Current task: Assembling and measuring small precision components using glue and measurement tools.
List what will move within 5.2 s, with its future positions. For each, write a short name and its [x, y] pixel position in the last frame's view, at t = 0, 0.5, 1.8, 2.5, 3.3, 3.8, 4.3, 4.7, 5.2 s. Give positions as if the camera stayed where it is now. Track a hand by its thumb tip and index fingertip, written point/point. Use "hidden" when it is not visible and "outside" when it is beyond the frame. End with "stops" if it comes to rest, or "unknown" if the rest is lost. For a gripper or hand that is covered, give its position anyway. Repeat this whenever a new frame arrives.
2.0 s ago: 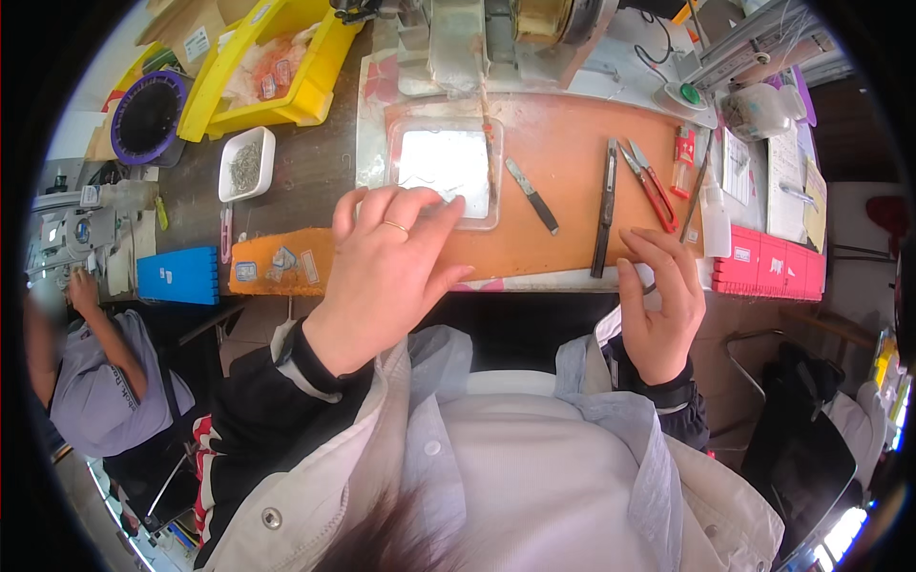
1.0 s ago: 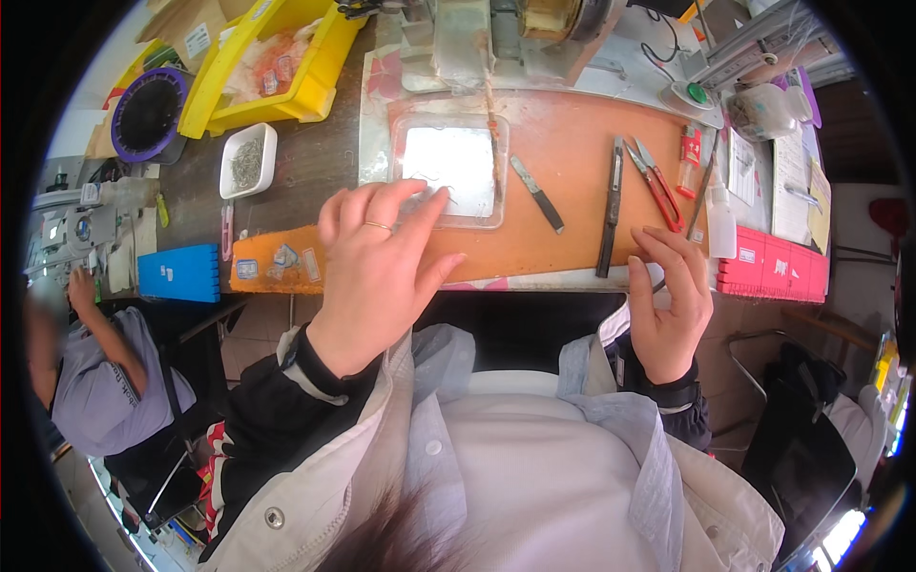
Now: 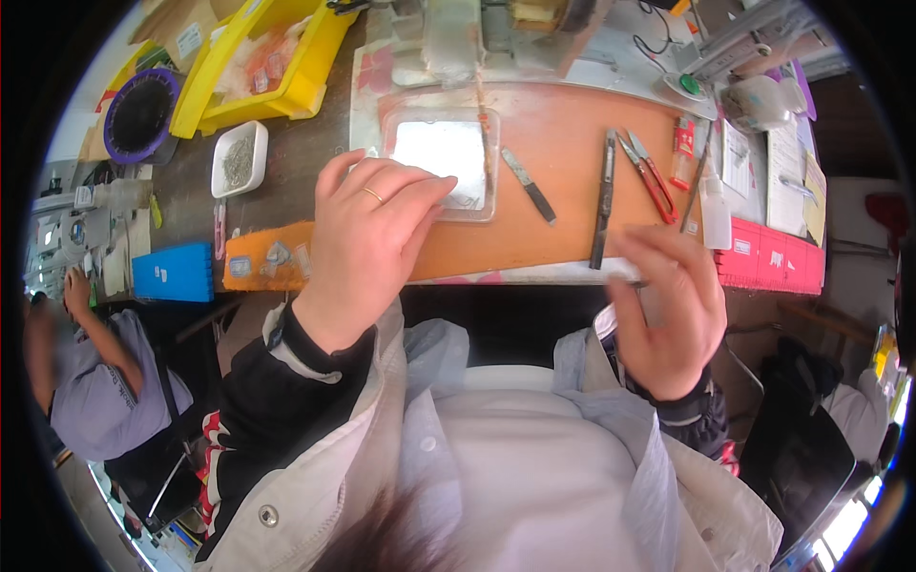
small metal fish hook: hidden hidden [487, 216] [416, 84] outside outside outside outside outside
left hand: [423, 211]/[443, 185] [460, 221]/[474, 207] [459, 223]/[447, 181] [336, 134]/[328, 119] outside outside outside outside outside
right hand: [614, 283]/[614, 258] outside [527, 259]/[517, 218] [434, 151]/[440, 157] outside [442, 23]/[438, 34] [435, 12]/[439, 15] outside outside

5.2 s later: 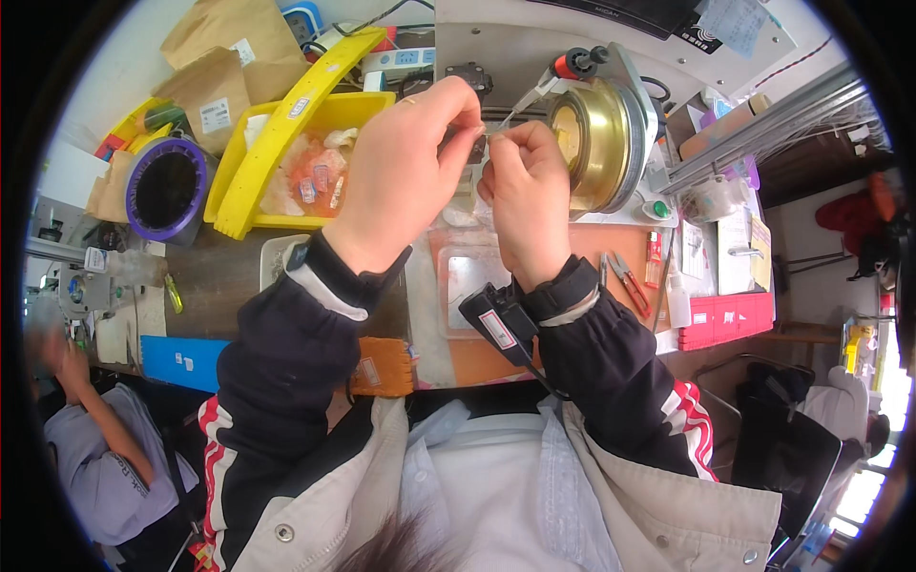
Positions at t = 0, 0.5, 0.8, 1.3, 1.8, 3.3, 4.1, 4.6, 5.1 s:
small metal fish hook: [485, 134] [505, 145] [507, 150] [501, 141] hidden hidden hidden hidden hidden
left hand: [470, 134]/[468, 120] [428, 206]/[393, 131] [443, 227]/[408, 149] [448, 228]/[412, 167] [430, 213]/[430, 178] [635, 284]/[663, 277] [708, 257]/[702, 247] [687, 257]/[693, 245] [620, 284]/[636, 280]
right hand: [491, 139]/[492, 143] [508, 144]/[509, 149] [509, 147]/[508, 152] [522, 190]/[498, 188] [501, 220]/[493, 217] [773, 172]/[776, 166] [774, 243]/[763, 226] [792, 253]/[793, 229] [643, 303]/[659, 281]

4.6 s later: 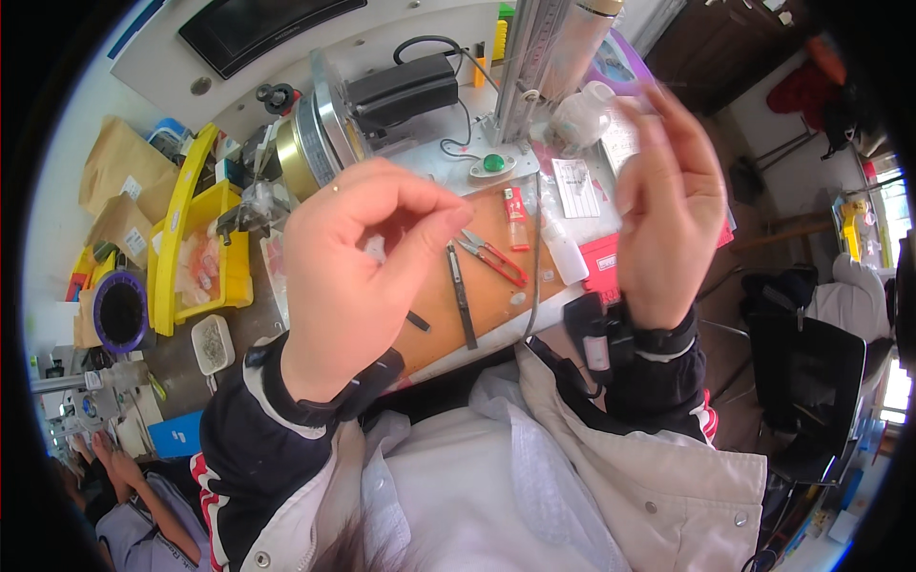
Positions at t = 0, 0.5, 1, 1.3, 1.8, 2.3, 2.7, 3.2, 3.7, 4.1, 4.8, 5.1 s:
left hand: [450, 222]/[453, 205] [404, 280]/[403, 273] [268, 222]/[246, 192] [312, 186]/[300, 161] [308, 177]/[299, 169] [306, 176]/[297, 170] [232, 227]/[227, 227] [224, 230]/[229, 235] [212, 242]/[205, 208] [232, 249]/[232, 208] [236, 238]/[235, 204] [238, 234]/[230, 201]
right hand: [645, 139]/[643, 105] [445, 290]/[440, 262] [409, 137]/[408, 135] [367, 156]/[355, 157] [362, 155]/[348, 153] [362, 156]/[350, 153] [417, 138]/[414, 134] [427, 126]/[425, 118] [476, 162]/[468, 146] [559, 104]/[558, 97] [545, 108]/[550, 100] [535, 103]/[534, 100]

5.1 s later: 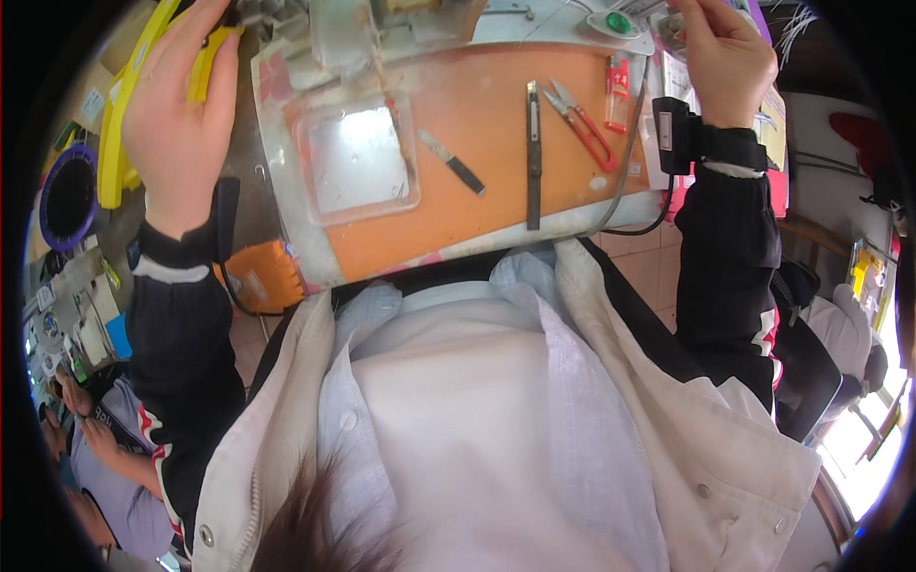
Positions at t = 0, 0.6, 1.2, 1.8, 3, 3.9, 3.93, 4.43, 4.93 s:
thin wooden glue brush: [394, 122] [394, 122] [394, 122] [394, 122] [394, 122] [394, 122] [392, 98] [375, 84] [399, 70]
left hand: [224, 37]/outside [240, 29]/outside outside outside [257, 26]/[259, 1] [287, 36]/[293, 26] [288, 33]/[292, 23] [279, 26]/[292, 13] [289, 30]/[289, 23]
right hand: outside [329, 154]/[340, 64] outside outside [322, 4]/[305, 7] [452, 141]/[418, 128] [452, 139]/[419, 126] [439, 113]/[408, 93] [441, 108]/[442, 85]

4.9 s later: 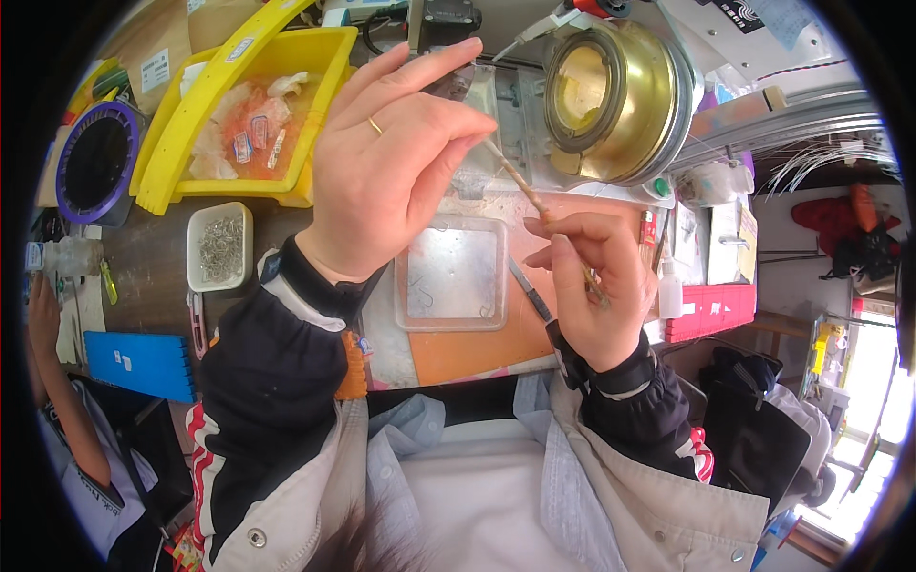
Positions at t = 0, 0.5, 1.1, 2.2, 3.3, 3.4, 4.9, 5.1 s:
thin wooden glue brush: [541, 209] [527, 222] [569, 205] [465, 244] stops
left hand: [464, 130]/[479, 126] [456, 122]/[481, 124] [461, 139]/[480, 136] [436, 124]/[453, 122] [451, 145]/[468, 142] [452, 146]/[468, 144] [461, 150]/[479, 146] [461, 148]/[479, 145]
right hand: [547, 245]/[557, 228] [541, 256]/[549, 248] [588, 294]/[598, 282] [478, 350]/[500, 236] [599, 312]/[618, 277] [598, 313]/[617, 278] [597, 316]/[611, 284] [595, 315]/[610, 285]

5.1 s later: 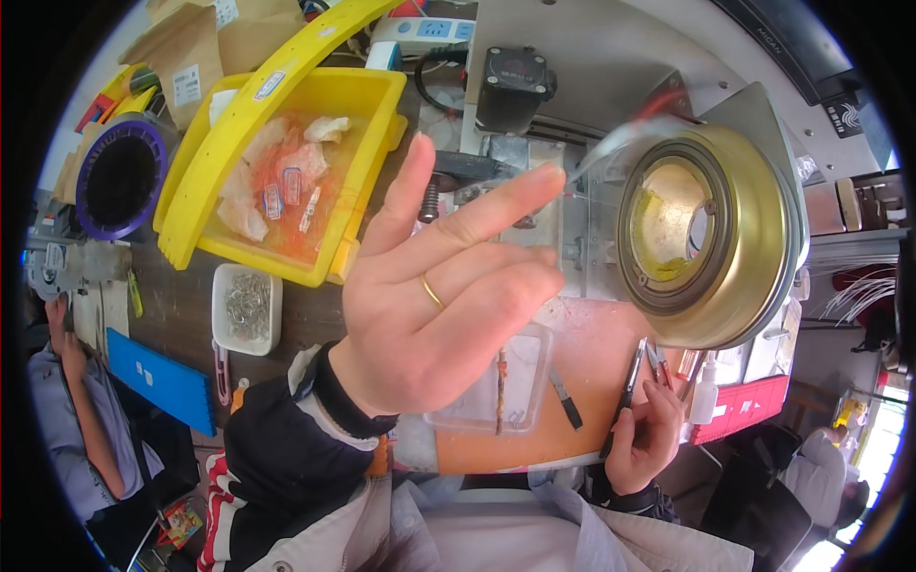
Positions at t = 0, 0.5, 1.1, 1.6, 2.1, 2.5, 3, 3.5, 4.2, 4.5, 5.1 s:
long black utility knife: [628, 390] [628, 390] [628, 390] [628, 390] [628, 390] [628, 390] [628, 390] [628, 390] [689, 425] [699, 393] [717, 451]
right hand: [624, 411]/[645, 387] [626, 411]/[646, 389] [626, 410]/[645, 388] [626, 410]/[642, 390] [625, 410]/[640, 390] [625, 410]/[638, 391] [625, 410]/[635, 393] [627, 402]/[647, 384] [690, 402]/[672, 368] [681, 381]/[657, 366] [708, 427]/[703, 406]

